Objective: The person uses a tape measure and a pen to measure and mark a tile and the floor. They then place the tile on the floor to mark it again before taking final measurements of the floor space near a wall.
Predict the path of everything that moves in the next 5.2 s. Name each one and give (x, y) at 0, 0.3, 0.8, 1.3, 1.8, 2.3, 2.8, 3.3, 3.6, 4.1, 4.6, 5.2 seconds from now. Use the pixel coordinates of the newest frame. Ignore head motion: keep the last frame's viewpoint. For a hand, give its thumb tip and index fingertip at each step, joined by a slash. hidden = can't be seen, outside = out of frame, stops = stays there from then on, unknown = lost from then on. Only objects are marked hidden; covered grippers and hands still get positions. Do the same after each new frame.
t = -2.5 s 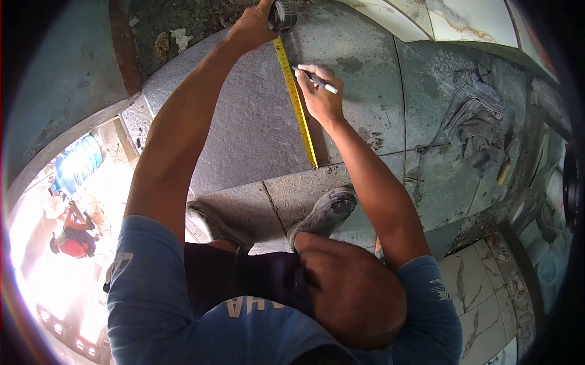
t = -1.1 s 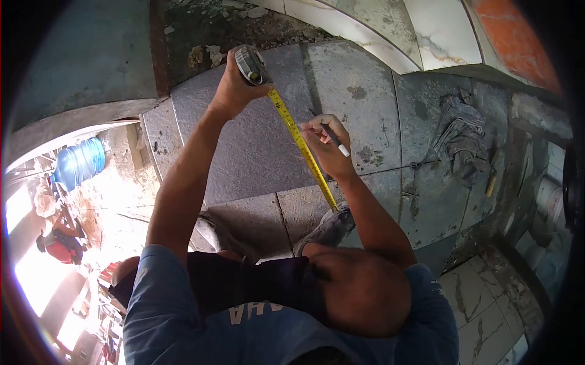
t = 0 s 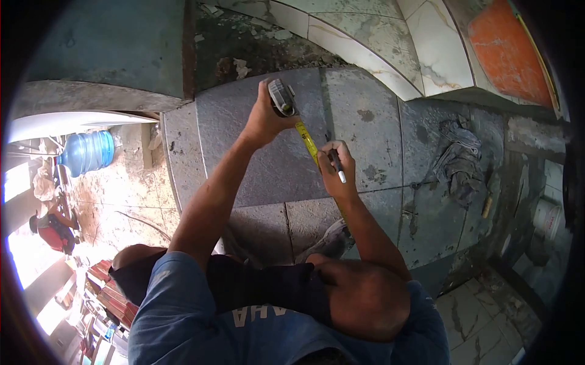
tape measure with yellow blade: (282, 98) (280, 101) (284, 140) (286, 204) (219, 207) (210, 199) (208, 199) (233, 210) (245, 213) (225, 190) (210, 185) (210, 195)
black pen with white cap: (336, 163) (342, 165) (358, 155) (307, 221) (184, 168) (328, 160) (326, 158) (367, 164) (379, 170) (303, 152) (215, 146) (206, 118)
dark gray square tile: (261, 146) (261, 146) (261, 146) (261, 146) (261, 146) (262, 139) (259, 139) (297, 143) (315, 149) (313, 141) stops
left hand: (296, 119)/(277, 83) (296, 121)/(276, 87) (253, 122)/(281, 116) (308, 196)/(310, 186) (231, 177)/(238, 186) (206, 175)/(214, 180) (200, 173)/(209, 179) (229, 184)/(237, 191) (247, 186)/(254, 194) (220, 163)/(231, 172) (206, 155)/(218, 161) (204, 171)/(210, 177)
right hand: (321, 154)/(324, 152) (327, 152)/(330, 150) (347, 146)/(350, 143) (299, 193)/(295, 185) (176, 174)/(165, 160) (321, 147)/(334, 147) (321, 147)/(333, 149) (364, 150)/(372, 159) (377, 157)/(385, 167) (299, 134)/(308, 126) (201, 144)/(210, 137) (197, 119)/(201, 104)

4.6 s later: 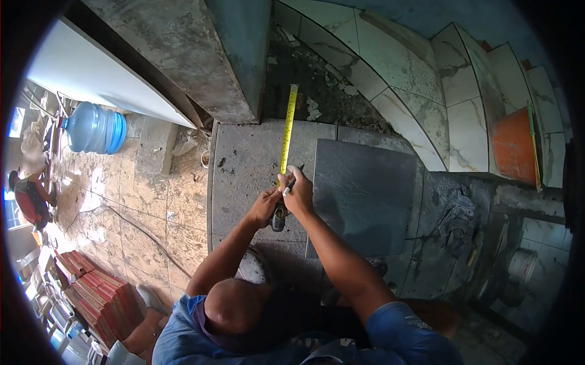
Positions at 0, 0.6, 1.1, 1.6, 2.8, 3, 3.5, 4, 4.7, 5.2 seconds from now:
tape measure with yellow blade: (279, 217) (264, 226) (263, 212) (266, 221) (263, 204) stops
black pen with white cap: (293, 181) (280, 148) (270, 172) (270, 156) (267, 154) (268, 150) stops
left hand: (281, 187)/(290, 195) (263, 200)/(267, 207) (261, 187)/(265, 193) (262, 199)/(263, 205) (259, 182)/(260, 190) stops
right hand: (280, 175)/(287, 170) (269, 145)/(278, 132) (262, 171)/(266, 166) (264, 155)/(269, 153) (260, 152)/(266, 150) (261, 148)/(266, 146) stops

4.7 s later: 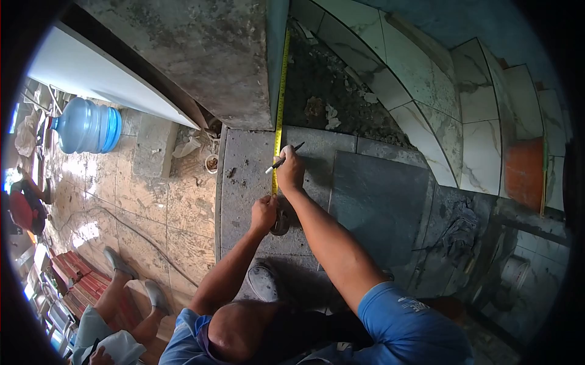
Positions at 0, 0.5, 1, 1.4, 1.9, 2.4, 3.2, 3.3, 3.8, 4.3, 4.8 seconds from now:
black pen with white cap: (283, 159) (284, 158) (285, 159) (284, 159) (284, 159) (284, 158) (285, 158) (287, 158) (340, 211) (393, 220) (393, 221)
right hand: (277, 156)/(283, 154) (278, 155)/(283, 154) (276, 156)/(284, 154) (277, 157)/(284, 155) (275, 157)/(284, 155) (276, 156)/(283, 154) (275, 157)/(284, 154) (275, 156)/(286, 156) (328, 203)/(338, 203) (391, 209)/(396, 210) (391, 210)/(396, 211)

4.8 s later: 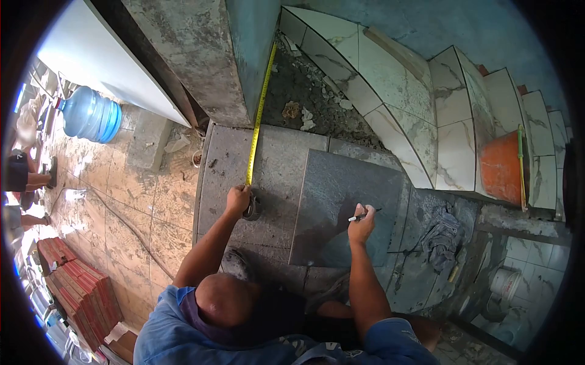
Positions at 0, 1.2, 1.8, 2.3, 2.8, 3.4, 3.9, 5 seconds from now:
black pen with white cap: (363, 215) (355, 216) (354, 216) (354, 217) (353, 216) (355, 216) (355, 216) (347, 220)
right hand: (360, 204)/(366, 206) (355, 206)/(360, 207) (353, 205)/(359, 206) (354, 205)/(359, 206) (353, 205)/(359, 206) (351, 206)/(358, 207) (351, 206)/(358, 208) (342, 213)/(353, 209)

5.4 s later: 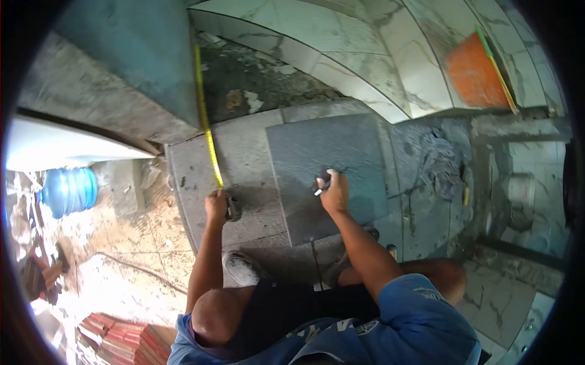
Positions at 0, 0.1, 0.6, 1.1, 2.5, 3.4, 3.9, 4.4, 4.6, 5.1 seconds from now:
tape measure with yellow blade: (232, 208) (233, 208) (234, 209) (235, 210) (242, 219) (246, 221) (250, 224) (245, 212) stops
left hand: (222, 188)/(226, 195) (222, 188)/(227, 195) (223, 189)/(227, 196) (224, 188)/(228, 196) (231, 193)/(236, 200) (237, 195)/(237, 194) (247, 203)/(239, 204) stops

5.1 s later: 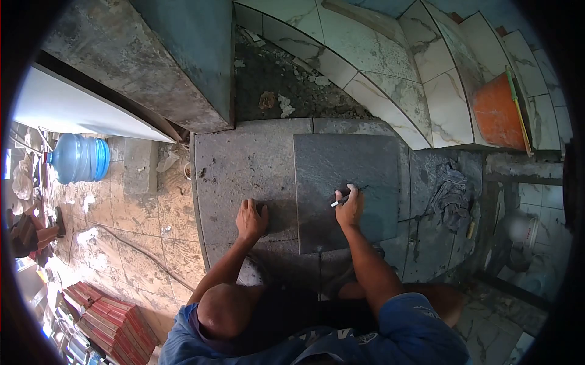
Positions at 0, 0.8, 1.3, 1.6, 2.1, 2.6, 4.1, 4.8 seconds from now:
tape measure with yellow blade: (261, 212) (262, 211) (262, 211) (261, 211) (261, 211) (269, 211) (282, 232) (282, 232)
black pen with white cap: (344, 198) (344, 197) (344, 197) (343, 197) (342, 198) (348, 201) (346, 118) (355, 144)
left hand: (264, 207)/(255, 205) (265, 208)/(256, 203) (265, 208)/(255, 203) (265, 208)/(255, 203) (267, 207)/(258, 203) (274, 208)/(265, 202) outside/(528, 292) (360, 280)/(361, 261)
right hand: (338, 193)/(349, 185) (338, 192)/(350, 184) (338, 192)/(350, 184) (338, 192)/(350, 184) (339, 192)/(350, 184) (343, 196)/(356, 189) (345, 116)/(355, 117) (357, 142)/(359, 139)

